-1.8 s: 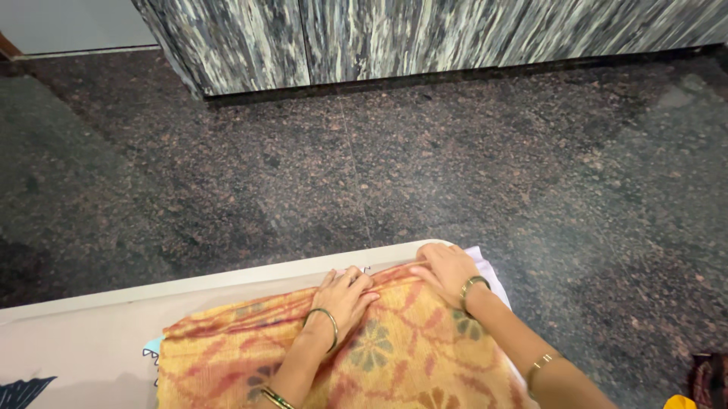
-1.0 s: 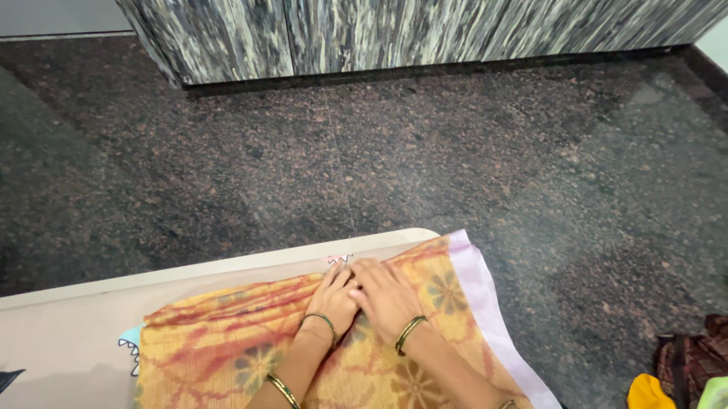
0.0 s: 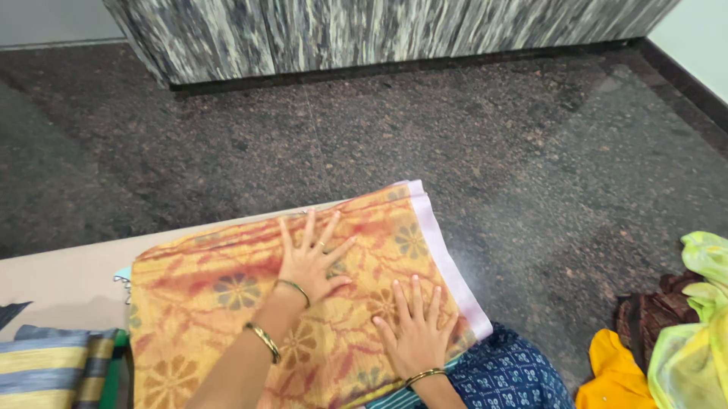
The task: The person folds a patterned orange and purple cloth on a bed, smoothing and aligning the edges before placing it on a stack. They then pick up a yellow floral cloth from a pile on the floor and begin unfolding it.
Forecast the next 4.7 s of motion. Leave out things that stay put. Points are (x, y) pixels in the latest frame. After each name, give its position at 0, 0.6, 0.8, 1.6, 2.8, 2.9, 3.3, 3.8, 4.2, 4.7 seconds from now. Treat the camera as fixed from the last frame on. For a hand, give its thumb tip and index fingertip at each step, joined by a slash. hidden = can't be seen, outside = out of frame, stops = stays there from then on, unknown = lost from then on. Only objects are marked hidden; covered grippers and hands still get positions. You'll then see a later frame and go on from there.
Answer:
orange floral cloth with purple border: (301, 312) (304, 302) (301, 308) (274, 319) (274, 321) (276, 318) (268, 328) (270, 328) (319, 299) (330, 295)
left hand: (352, 281)/(353, 237) (403, 339)/(385, 289) (368, 286)/(345, 244) (347, 272)/(281, 216) (338, 268)/(345, 242) (340, 266)/(345, 241) (268, 288)/(239, 265) (229, 352)/(222, 331) (358, 316)/(323, 271) (368, 331)/(333, 271)
right hand: (384, 320)/(400, 282) (446, 305)/(447, 301) (418, 312)/(418, 300) (321, 387)/(320, 317) (316, 328)/(324, 292) (307, 347)/(311, 297) (291, 371)/(290, 316) (294, 375)/(289, 318) (327, 336)/(311, 292) (343, 252)/(342, 227)

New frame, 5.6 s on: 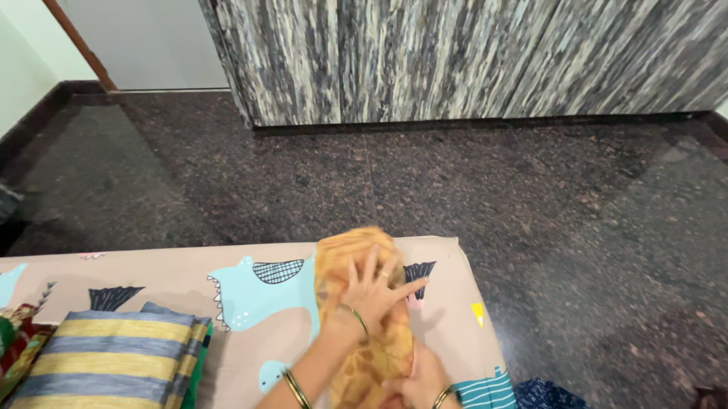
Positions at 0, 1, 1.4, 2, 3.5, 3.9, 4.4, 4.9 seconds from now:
orange floral cloth with purple border: (366, 320) (388, 300) (385, 294) (395, 300) (403, 309) (395, 313) (392, 314) (396, 307)
left hand: (380, 314)/(420, 279) (286, 333)/(316, 353) (285, 280)/(319, 285) (337, 320)/(294, 297) (382, 349)/(362, 286) (377, 350)/(355, 291) (390, 330)/(365, 291) (380, 307)/(354, 278)
right hand: (382, 377)/(385, 329) (478, 336)/(467, 315) (480, 335)/(470, 320) (467, 297)/(479, 302) (371, 307)/(370, 275) (424, 298)/(440, 265) (429, 301)/(444, 265) (414, 291)/(424, 262)

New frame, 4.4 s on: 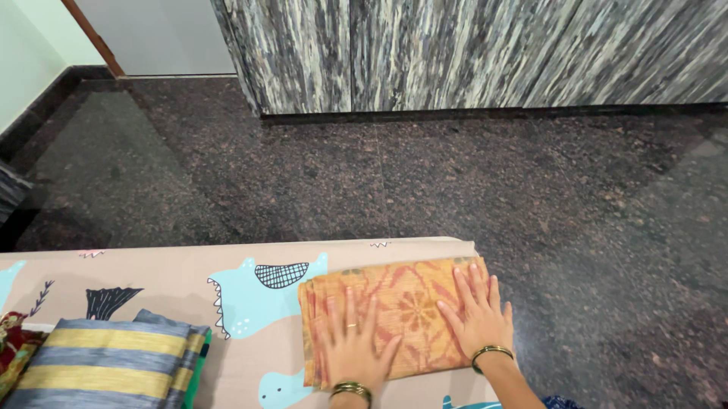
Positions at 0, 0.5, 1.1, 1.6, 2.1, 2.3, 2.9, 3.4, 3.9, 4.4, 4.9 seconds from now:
orange floral cloth with purple border: (400, 318) (405, 310) (401, 324) (398, 305) (397, 314) (397, 311) (406, 304) (254, 292) (80, 408) outside outside
left hand: (398, 336)/(372, 293) (388, 311)/(361, 278) (353, 331)/(331, 284) (359, 311)/(340, 283) (367, 329)/(344, 289) (360, 323)/(312, 289) (346, 304)/(341, 294) (165, 378)/(149, 334) outside outside outside
right hand: (440, 305)/(457, 267) (424, 294)/(436, 262) (436, 309)/(458, 268) (409, 305)/(422, 277) (432, 319)/(450, 280) (435, 318)/(450, 280) (471, 327)/(463, 320) (320, 265)/(318, 235) (143, 346)/(154, 324) (84, 380)/(75, 312) outside/(51, 386)

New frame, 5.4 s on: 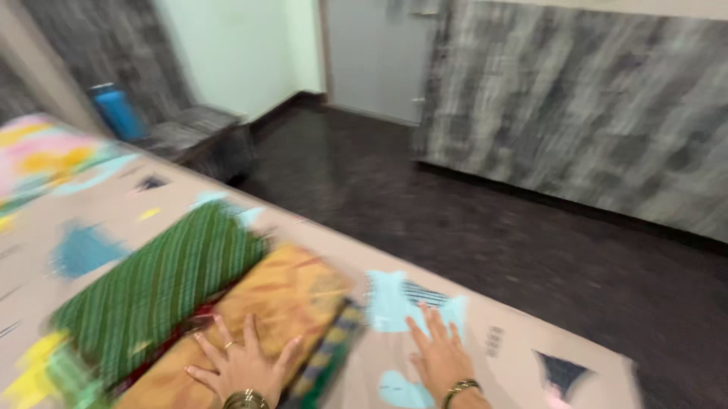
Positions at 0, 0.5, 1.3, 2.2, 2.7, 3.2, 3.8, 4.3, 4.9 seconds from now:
left hand: (296, 340)/(247, 311) outside outside outside outside unknown
right hand: (415, 362)/(410, 319) outside outside unknown

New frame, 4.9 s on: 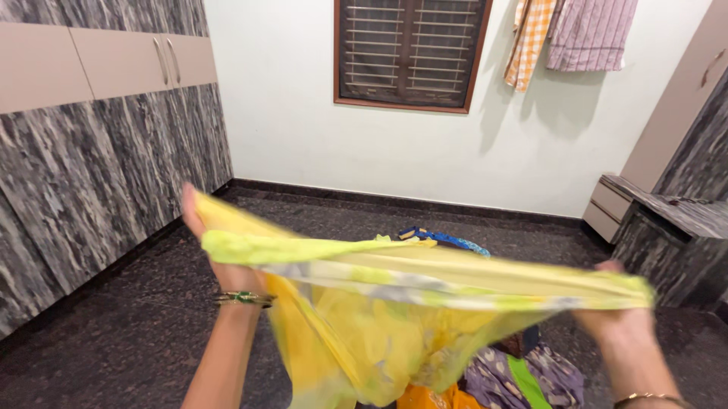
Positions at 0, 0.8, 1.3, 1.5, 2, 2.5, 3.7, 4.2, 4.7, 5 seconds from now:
yellow floral cloth with lime border: (387, 309) (372, 351) (411, 351) (426, 348) (365, 363) (358, 348) (373, 285) (346, 310) (381, 317) (354, 356)
left hand: (223, 224)/(215, 204) (371, 289)/(386, 286) (360, 375)/(365, 370) (336, 296)/(348, 297) (385, 283)/(379, 301) (335, 251)/(339, 239) (232, 172)/(236, 189) (263, 167)/(258, 167) (296, 206)/(286, 199) (393, 293)/(398, 262)
right hand: (560, 270)/(540, 266) (381, 317)/(380, 291) (520, 245)/(507, 236) (556, 275)/(553, 255) (390, 331)/(394, 296) (475, 279)/(472, 278) (545, 174)/(540, 177) (507, 209)/(505, 212) (523, 211)/(522, 214) (444, 271)/(438, 273)

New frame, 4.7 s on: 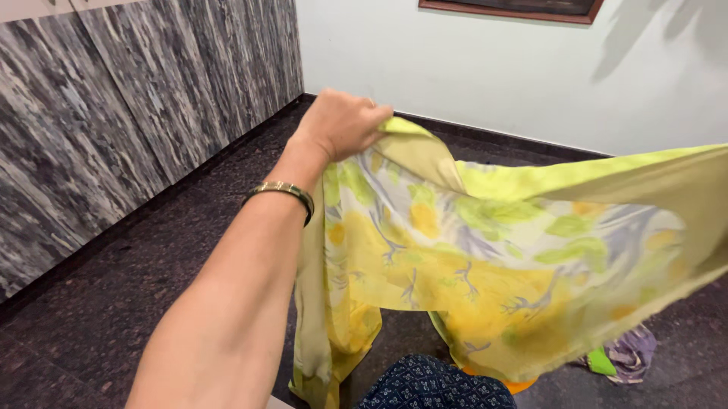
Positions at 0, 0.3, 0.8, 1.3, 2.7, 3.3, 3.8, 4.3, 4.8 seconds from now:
yellow floral cloth with lime border: (478, 256) (451, 289) (433, 264) (461, 262) (432, 288) (427, 272) (448, 294) (408, 278) (450, 268)
left hand: (385, 126)/(376, 118) (490, 233)/(497, 201) (459, 146)/(465, 154) (306, 156)/(315, 160) (470, 195)/(476, 198) (293, 173)/(294, 172) (494, 234)/(497, 244) (428, 164)/(448, 155) (332, 173)/(341, 171)
right hand: (689, 158)/(680, 163) (553, 219)/(543, 220) (493, 279)/(489, 275) (669, 213)/(649, 202) (476, 278)/(480, 266) (564, 235)/(558, 239) (504, 253)/(497, 249) (458, 282)/(463, 286) (642, 179)/(631, 176)

